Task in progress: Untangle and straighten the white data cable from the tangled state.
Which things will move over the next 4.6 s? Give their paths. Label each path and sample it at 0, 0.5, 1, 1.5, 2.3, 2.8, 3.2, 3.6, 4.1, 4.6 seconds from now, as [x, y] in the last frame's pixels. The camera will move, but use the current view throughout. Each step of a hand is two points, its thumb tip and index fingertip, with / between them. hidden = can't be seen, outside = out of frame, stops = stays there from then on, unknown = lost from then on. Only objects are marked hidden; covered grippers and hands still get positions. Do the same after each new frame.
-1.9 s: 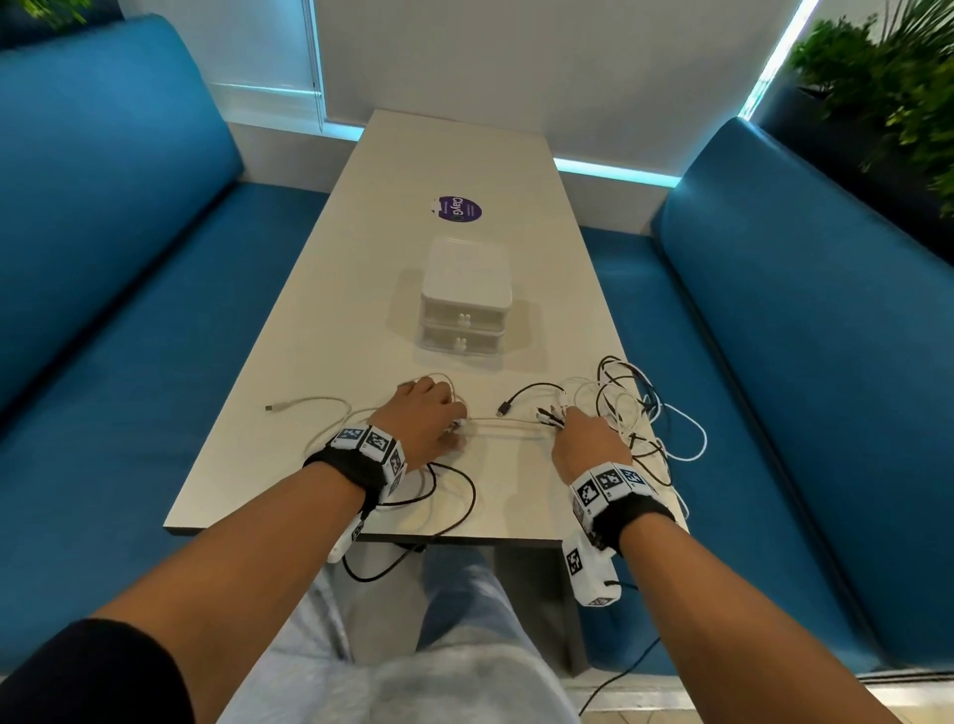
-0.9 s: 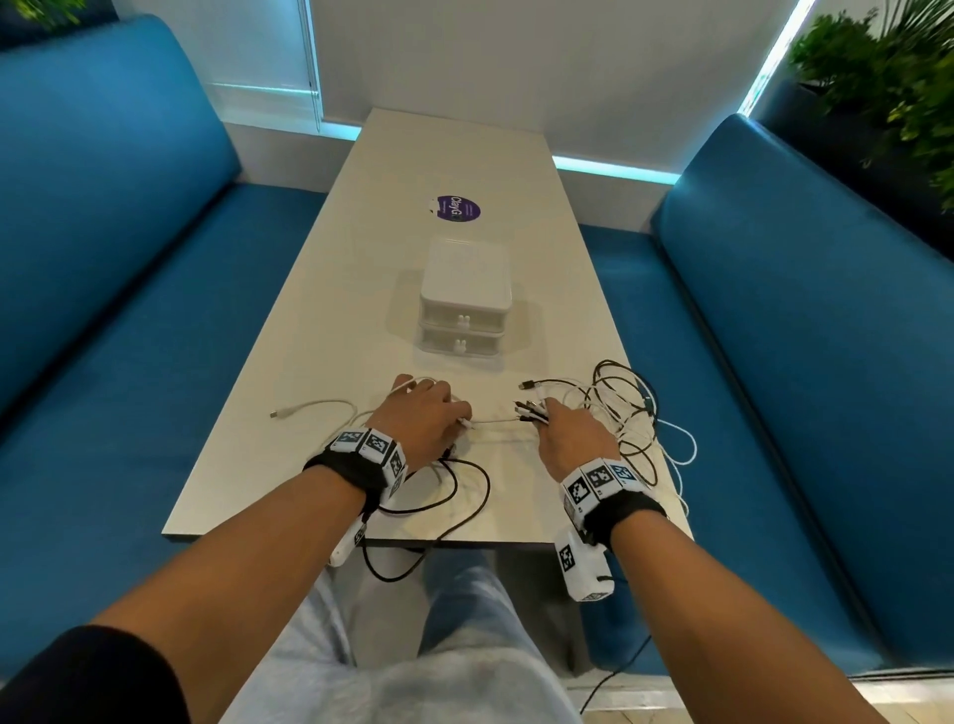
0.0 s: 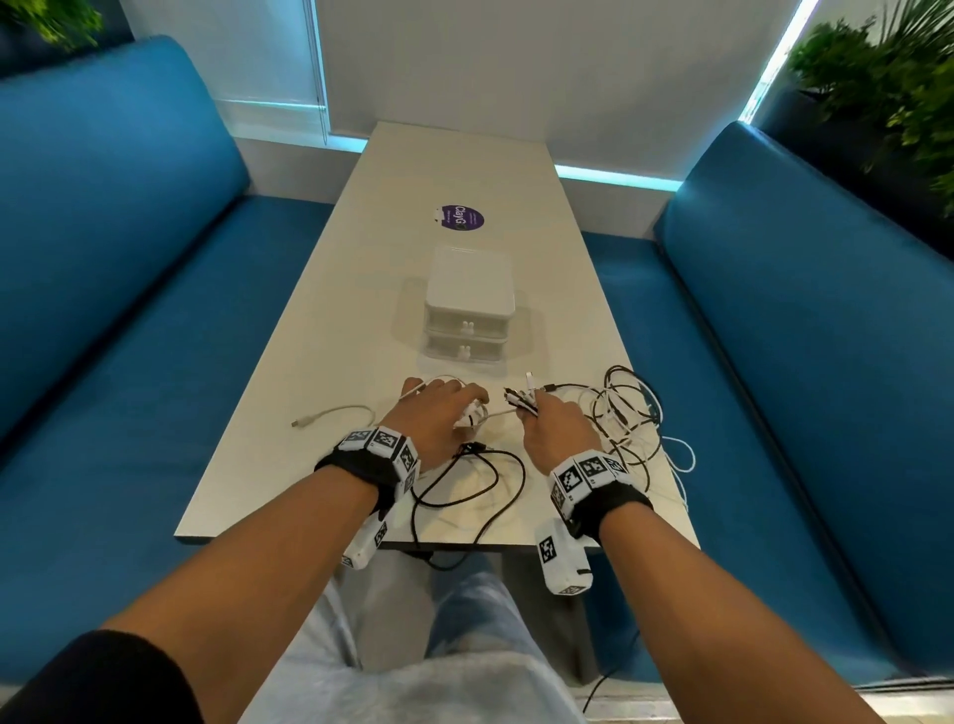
bunch of black and white cables: [611, 415] [613, 415] [619, 416] [617, 414] [631, 399] [644, 430] [644, 427] [618, 436] [653, 443] [624, 445]
black cable: [470, 496] [483, 510] [486, 497] [507, 507] [473, 459] stops
white data cable: [358, 417] [372, 421] [362, 418] [370, 429] [345, 413] [312, 430] [353, 431] stops
left hand: [472, 423]/[485, 396] [492, 428]/[489, 399] [465, 429]/[493, 371] [501, 407]/[492, 416] [430, 409]/[434, 417] [440, 400]/[459, 405] [452, 381]/[457, 362] [439, 396]/[444, 376] [435, 403]/[439, 390] [418, 403]/[427, 375]
right hand: [522, 410]/[530, 412] [512, 401]/[515, 408] [534, 402]/[539, 403] [527, 390]/[527, 398] [615, 403]/[606, 390] [584, 425]/[583, 422] [571, 411]/[578, 411] [516, 429]/[518, 448] [585, 447]/[587, 453] [502, 426]/[519, 433]

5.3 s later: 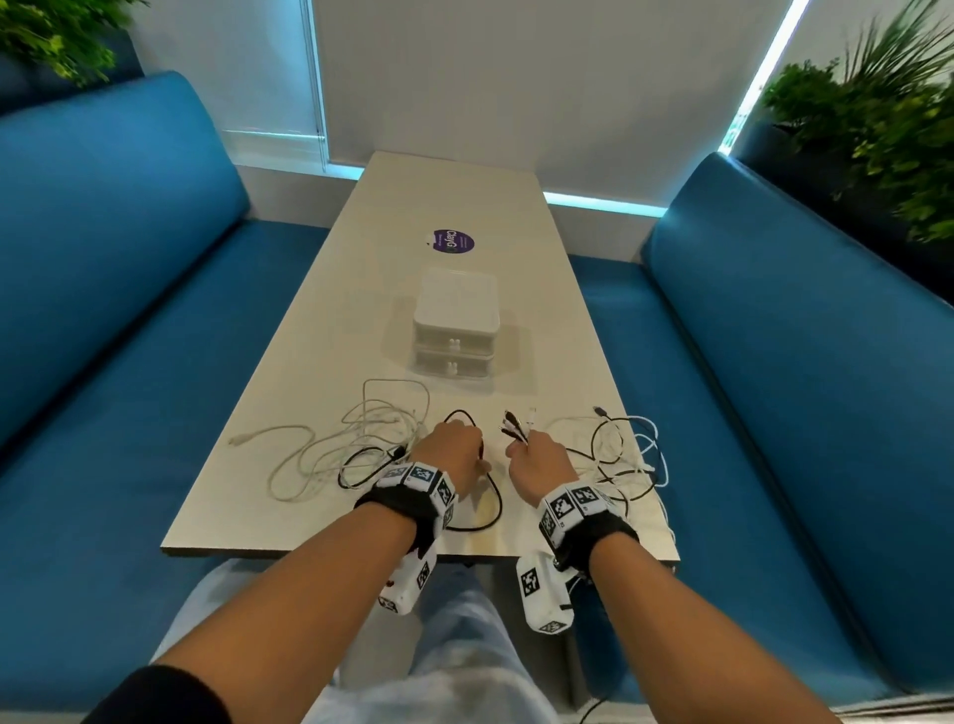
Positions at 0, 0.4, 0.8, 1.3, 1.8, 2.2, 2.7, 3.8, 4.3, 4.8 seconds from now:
bunch of black and white cables: [614, 452] [615, 456] [612, 454] [611, 454] [618, 451] [601, 450] [603, 447] [604, 452] [638, 456] [611, 460]
black cable: [471, 478] [476, 470] [476, 473] [471, 468] [459, 451] [449, 438] [476, 474] [455, 430] [497, 454] [496, 443]
left hand: [484, 461]/[471, 456] [469, 458]/[484, 455] [466, 480]/[476, 486] [468, 486]/[478, 494] [443, 469]/[448, 481] [469, 480]/[450, 490] [484, 458]/[478, 456] [471, 447]/[473, 457] [441, 443]/[448, 448] [486, 440]/[483, 448]
right hand: [521, 445]/[518, 453] [533, 438]/[520, 443] [508, 430]/[513, 454] [503, 454]/[516, 462] [522, 425]/[517, 441] [479, 473]/[490, 489] [492, 433]/[494, 441] [500, 445]/[501, 455] [562, 454]/[567, 456] [504, 450]/[506, 458]

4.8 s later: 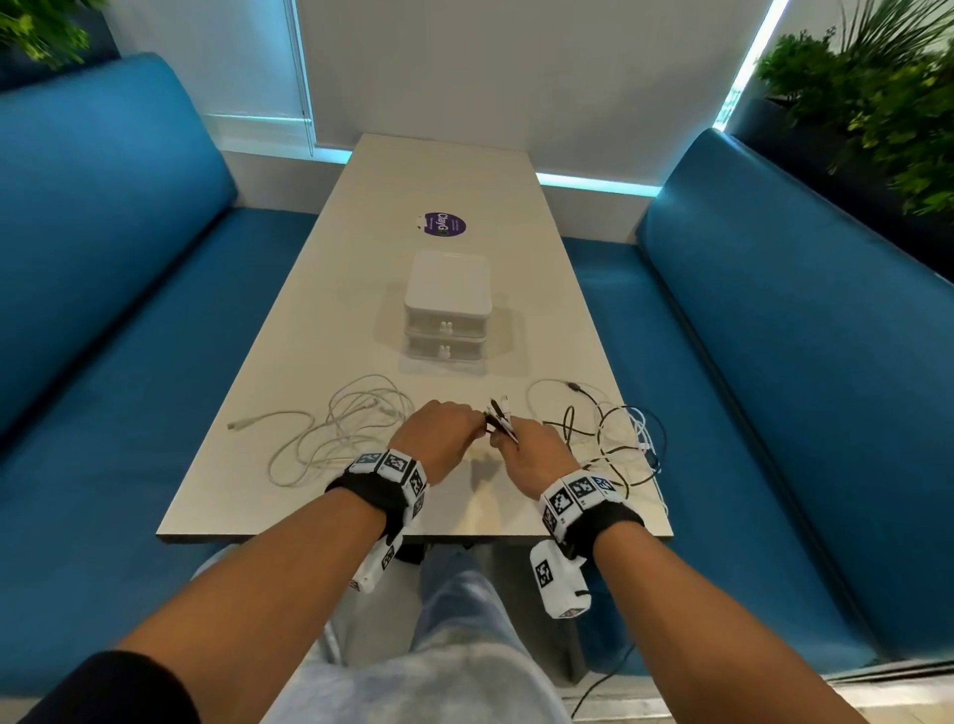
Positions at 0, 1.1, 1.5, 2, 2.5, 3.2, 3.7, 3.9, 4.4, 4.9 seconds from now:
bunch of black and white cables: [604, 439] [614, 445] [633, 441] [607, 444] [633, 446] [639, 452] [627, 450] [612, 452] [586, 450] [588, 446]
black cable: [489, 425] [499, 442] [500, 438] [485, 435] [501, 438] [532, 433] hidden hidden hidden hidden
left hand: [479, 422]/[476, 430] [469, 439]/[476, 443] [439, 435]/[445, 441] [456, 436]/[458, 443] [430, 435]/[441, 446] [427, 431]/[447, 424] [447, 438]/[462, 423] [442, 453]/[470, 431] [281, 424]/[286, 406] [331, 368]/[345, 355]
right hand: [498, 432]/[499, 440] [511, 435]/[512, 442] [550, 433]/[555, 441] [496, 443]/[494, 455] [548, 430]/[554, 435] [562, 434]/[565, 439] [524, 426]/[523, 438] [493, 434]/[493, 442] [477, 430]/[466, 444] [482, 417]/[472, 429]

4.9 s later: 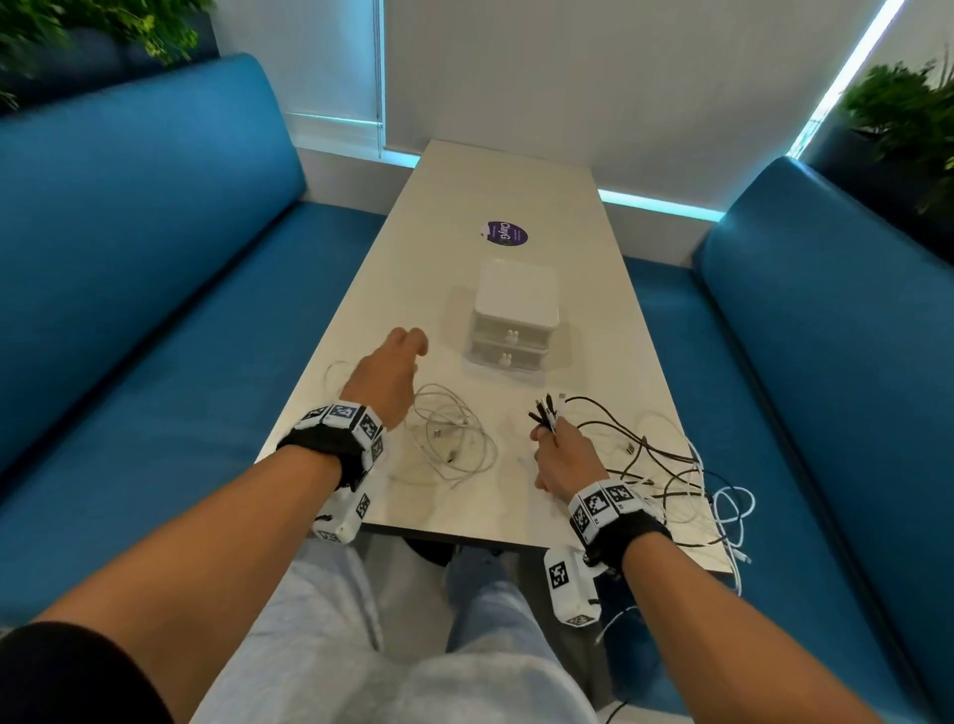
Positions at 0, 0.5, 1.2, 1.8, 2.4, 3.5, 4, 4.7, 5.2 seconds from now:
bunch of black and white cables: [653, 470] [672, 473] [669, 467] [666, 446] [651, 445] [643, 434] [658, 434] [660, 436] [649, 440]
white data cable: [444, 433] [495, 461] [514, 488] [493, 468] [489, 474] [480, 473] [484, 462] [486, 446] [505, 426]
left hand: [405, 364]/[420, 353] [513, 409]/[513, 409] [532, 425]/[527, 439] [493, 396]/[483, 396] [480, 411]/[471, 415] [489, 410]/[469, 418] [499, 397]/[478, 405] [468, 395]/[488, 399] [503, 420]/[498, 422]
right hand: [545, 428]/[532, 439] [541, 405]/[547, 432] [547, 404]/[536, 420] [563, 394]/[553, 407] [533, 427]/[539, 429] [543, 427]/[554, 427] [574, 415]/[575, 419] [582, 408]/[579, 412] [543, 416]/[545, 428]

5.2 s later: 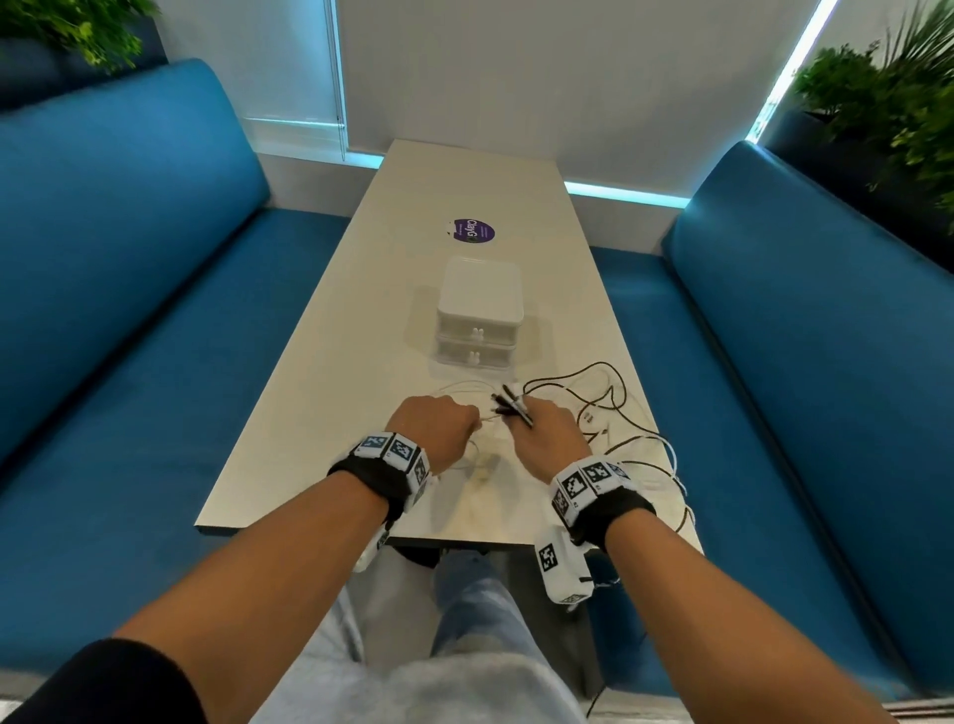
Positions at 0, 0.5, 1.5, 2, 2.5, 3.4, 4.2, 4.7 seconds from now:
bunch of black and white cables: [614, 430] [624, 431] [659, 446] [630, 444] [623, 446] [627, 441] [626, 443] [621, 435]
white data cable: [470, 425] [469, 425] [448, 414] [461, 427] [458, 407] [471, 408] [496, 422] [505, 402]
left hand: [470, 420]/[466, 422] [463, 425]/[449, 435] [443, 448]/[428, 447] [447, 455]/[450, 452] [483, 441]/[465, 464] [480, 442]/[457, 454] [477, 431]/[452, 445] [494, 440]/[486, 444]
right hand: [510, 413]/[513, 425] [553, 424]/[552, 426] [616, 461]/[614, 463] [545, 432]/[543, 437] [504, 453]/[502, 453] [530, 422]/[519, 438] [527, 433]/[540, 433] [506, 446]/[504, 456]

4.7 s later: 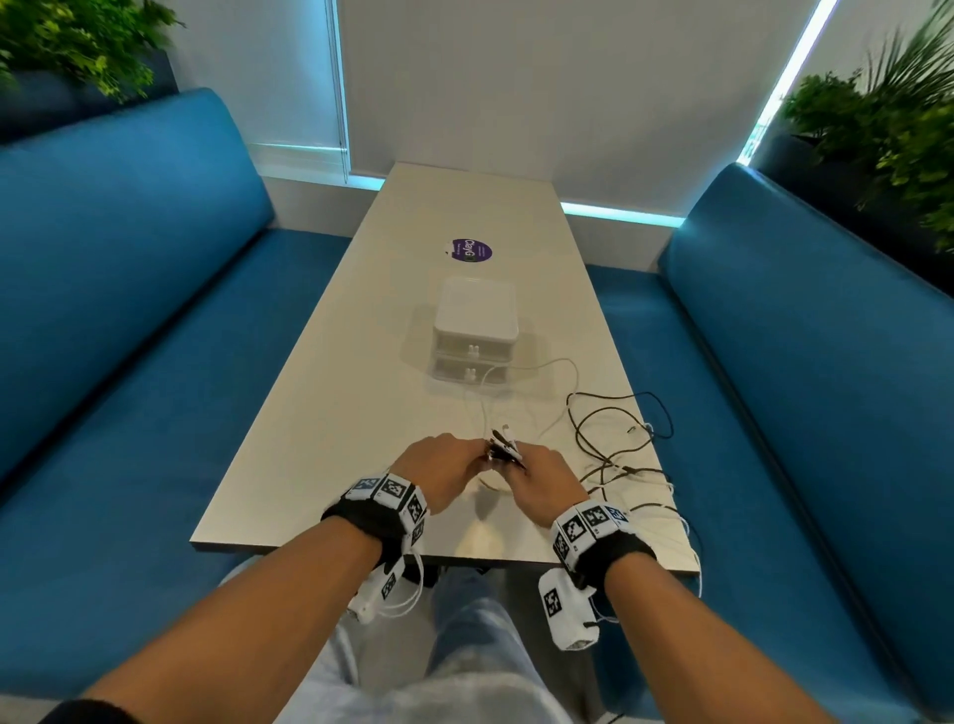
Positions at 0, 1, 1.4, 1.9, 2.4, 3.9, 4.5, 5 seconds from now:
bunch of black and white cables: [614, 451] [632, 457] [622, 459] [621, 463] [644, 467] [623, 476] [618, 477] [607, 485]
white data cable: [499, 418] [501, 459] [490, 434] [521, 420] [513, 456] [555, 433] [557, 431] [544, 436]
left hand: [489, 456]/[481, 460] [434, 449]/[437, 470] [452, 464]/[443, 478] [475, 466]/[470, 486] [437, 456]/[439, 473] [482, 463]/[476, 472] [458, 415]/[463, 402] [490, 440]/[477, 445]
right hand: [500, 462]/[499, 472] [560, 448]/[561, 448] [530, 435]/[527, 412] [501, 470]/[498, 474] [594, 462]/[587, 462] [501, 470]/[500, 472] [498, 463]/[496, 464] [473, 474]/[469, 486]

